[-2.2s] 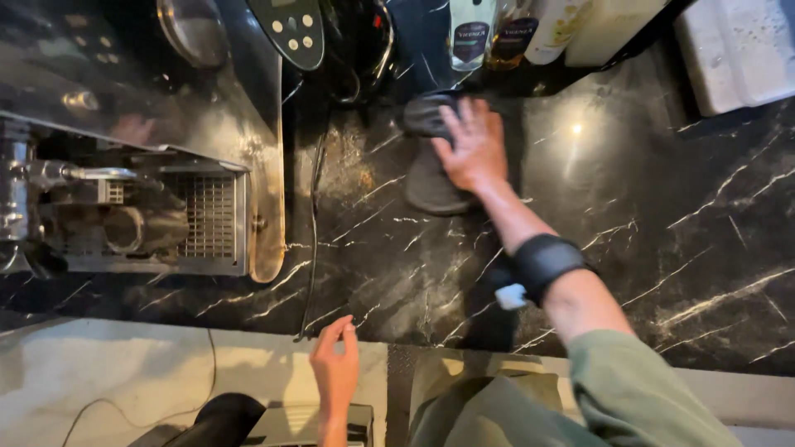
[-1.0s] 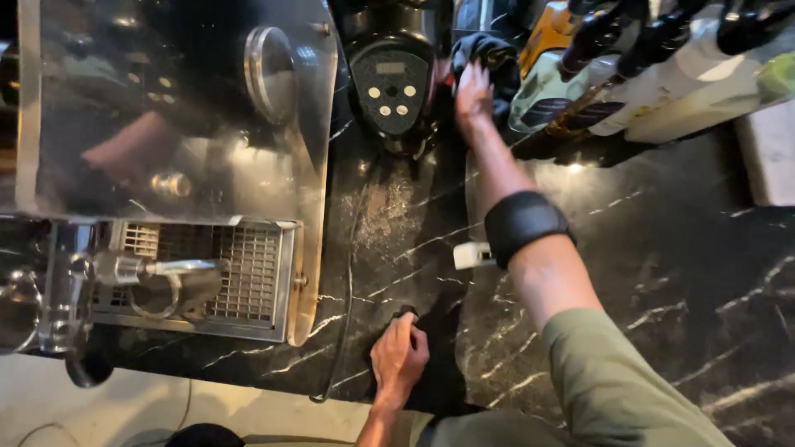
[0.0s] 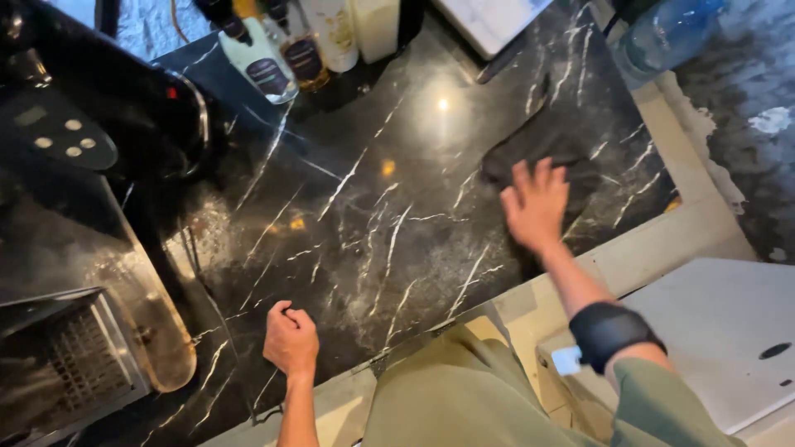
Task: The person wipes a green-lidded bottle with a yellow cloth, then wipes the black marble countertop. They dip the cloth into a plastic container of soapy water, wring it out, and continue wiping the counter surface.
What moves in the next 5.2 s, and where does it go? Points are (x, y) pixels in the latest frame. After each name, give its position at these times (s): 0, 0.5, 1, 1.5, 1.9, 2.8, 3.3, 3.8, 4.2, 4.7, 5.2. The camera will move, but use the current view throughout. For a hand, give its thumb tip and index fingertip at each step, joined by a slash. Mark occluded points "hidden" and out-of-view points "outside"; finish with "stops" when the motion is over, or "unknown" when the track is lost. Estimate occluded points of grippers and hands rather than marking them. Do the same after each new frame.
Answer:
yellow and dark grey cloth: (542, 161) (606, 91) (585, 195) (722, 236) (696, 327) outside (792, 87) (502, 222) (375, 274) (378, 249) (385, 257)
rectangular plastic container of soapy water: (491, 19) (491, 19) (491, 19) (491, 19) (491, 19) outside (473, 103) (406, 220) (387, 230) (381, 234) (386, 228)
left hand: (290, 309)/(285, 303) (358, 297)/(356, 283) (501, 220)/(495, 207) (655, 236)/(663, 184) (657, 306)/(691, 303) (501, 40)/(503, 42) (466, 151)/(466, 147) (356, 264)/(354, 253) (331, 277)/(299, 261) (327, 288)/(292, 269) (326, 264)/(301, 239)
right hand: (505, 196)/(518, 168) (563, 115)/(585, 82) (583, 219)/(577, 193) (734, 237)/(726, 224) (709, 341)/(721, 321) outside outside (541, 195)/(520, 200) (383, 286)/(360, 275) (367, 257)/(374, 252) (402, 264)/(385, 238)

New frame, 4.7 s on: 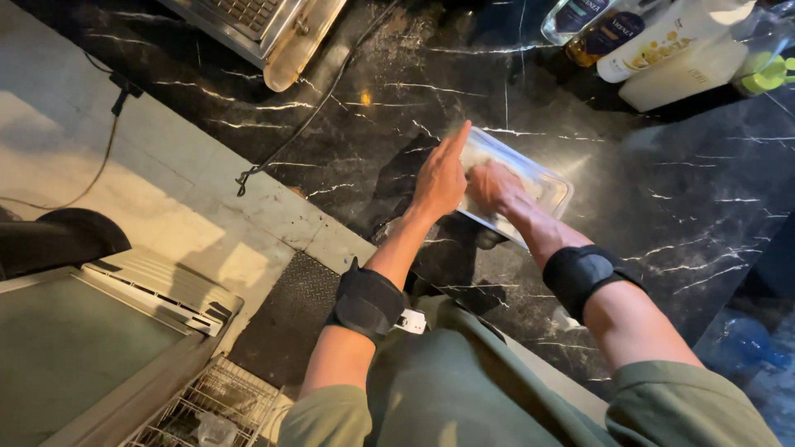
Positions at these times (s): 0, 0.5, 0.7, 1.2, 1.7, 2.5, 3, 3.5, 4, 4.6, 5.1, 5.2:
yellow and dark grey cloth: (484, 190) (499, 198) (504, 193) (498, 174) (494, 171) (488, 165) (515, 193) (512, 181) (549, 180) (510, 179) (504, 184) (508, 178)
rectangular plastic container of soapy water: (512, 184) (518, 188) (526, 180) (522, 171) (522, 176) (524, 181) (507, 178) stops
left hand: (456, 162)/(465, 120) (479, 149)/(498, 114) (485, 137)/(508, 104) (479, 125)/(501, 92) (480, 129)/(501, 96) (482, 132)/(503, 96) (497, 199)/(504, 185) (506, 167)/(509, 167) (529, 162)/(540, 162) (484, 163)/(488, 161) (479, 178)/(475, 179) (479, 174)/(478, 175)
right hand: (473, 184)/(478, 188) (504, 216)/(515, 188) (504, 212)/(490, 185) (489, 173)/(491, 179) (493, 192)/(496, 158) (483, 178)/(492, 155) (513, 203)/(512, 192) (512, 202)/(512, 203) (553, 194)/(557, 173) (521, 192)/(512, 180) (522, 188)/(519, 182) (530, 189)/(522, 182)

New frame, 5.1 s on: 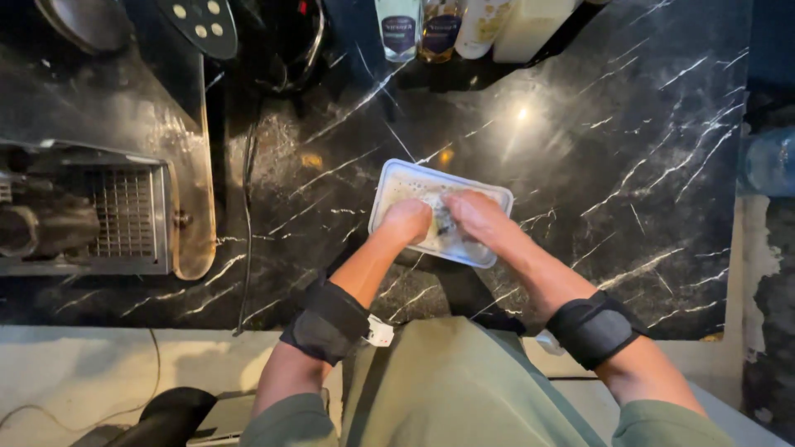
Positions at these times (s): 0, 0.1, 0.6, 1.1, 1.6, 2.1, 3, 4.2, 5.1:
yellow and dark grey cloth: (441, 219) (438, 217) (427, 268) (455, 267) (448, 253) (447, 252) (439, 258) (445, 248) (446, 231)
left hand: (418, 223)/(416, 224) (413, 226)/(413, 225) (394, 253)/(395, 244) (448, 283)/(452, 244) (435, 260)/(428, 247) (420, 242)/(422, 219) (406, 236)/(411, 229) (434, 249)/(425, 227) (443, 194)/(455, 212)
right hand: (456, 218)/(451, 212) (461, 219)/(452, 215) (463, 269)/(465, 244) (454, 279)/(455, 239) (472, 255)/(474, 247) (482, 251)/(461, 232) (476, 263)/(478, 251) (482, 268)/(479, 253) (445, 241)/(452, 233)

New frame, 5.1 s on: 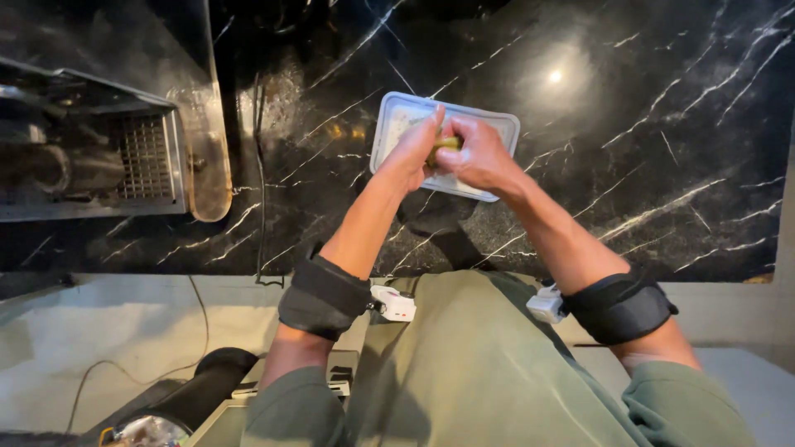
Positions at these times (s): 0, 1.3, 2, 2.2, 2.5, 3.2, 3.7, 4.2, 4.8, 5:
left hand: (441, 108)/(455, 131) (438, 170)/(431, 167) (429, 163)/(428, 160) (431, 161)/(430, 156) (444, 167)/(433, 160) (444, 176)/(435, 170) (436, 163)/(427, 162) (431, 151)/(445, 122) (443, 132)/(447, 122) (443, 132)/(446, 124)
right hand: (441, 154)/(449, 147) (454, 169)/(453, 133) (455, 168)/(463, 159) (457, 166)/(461, 163) (444, 174)/(446, 158) (448, 151)/(447, 136) (452, 152)/(452, 146) (446, 163)/(446, 164) (443, 176)/(442, 176) (442, 176)/(449, 177)

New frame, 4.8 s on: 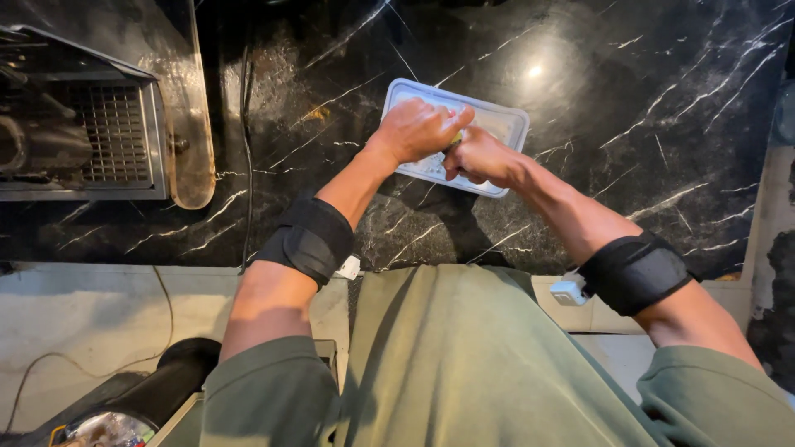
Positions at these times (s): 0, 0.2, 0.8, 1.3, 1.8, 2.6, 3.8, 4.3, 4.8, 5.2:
yellow and dark grey cloth: (455, 139) (453, 140) (453, 134) (487, 98) (599, 19) (615, 5) (691, 178) (645, 123) (679, 129) (625, 59)
rectangular plastic container of soapy water: (453, 137) (453, 137) (453, 137) (453, 137) (453, 137) (453, 137) (453, 137) (453, 137) (451, 137) (415, 157)
left hand: (455, 122)/(460, 113) (455, 122)/(460, 114) (449, 158)/(446, 116) (483, 99)/(478, 81) (574, 1)/outside outside (663, 126)/(660, 103) (439, 153)/(392, 142) (443, 165)/(434, 140) (396, 180)/(389, 158)
right hand: (452, 169)/(450, 168) (451, 169)/(458, 170) (462, 143)/(464, 117) (500, 129)/(504, 97) (592, 57)/(606, 32) (673, 18)/(668, 7) (776, 181)/(772, 197) (591, 126)/(624, 87) (664, 162)/(685, 122) (581, 67)/(622, 31)

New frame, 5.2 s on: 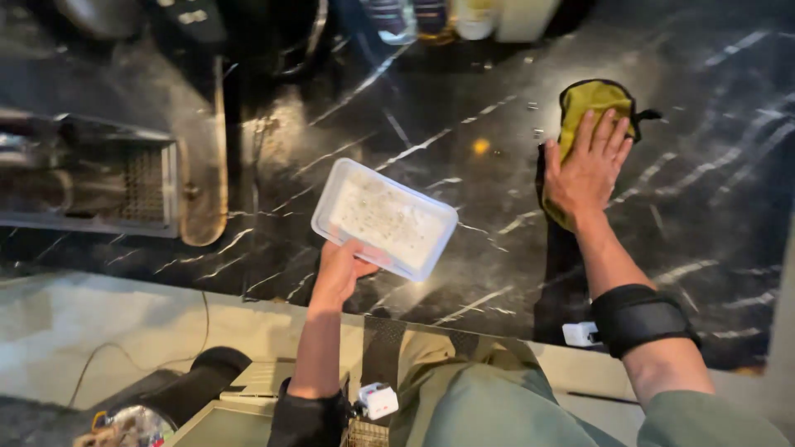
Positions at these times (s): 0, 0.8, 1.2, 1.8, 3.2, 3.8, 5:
yellow and dark grey cloth: (591, 139) (288, 129) (377, 169) (712, 188) (733, 193) (350, 296) (496, 330)
rectangular plastic container of soapy water: (384, 219) (265, 236) (282, 251) (302, 201) (318, 199) stops
left hand: (361, 241)/(361, 218) (233, 252)/(260, 260) (262, 276)/(265, 256) (284, 231)/(289, 207) (339, 294)/(338, 281) (294, 414)/(298, 394) (271, 432)/(268, 412)
right hand: (547, 144)/(589, 112) (279, 154)/(285, 118) (374, 197)/(372, 164) (680, 180)/(720, 157) (697, 191)/(730, 164) (347, 328)/(345, 292) (484, 339)/(486, 324)

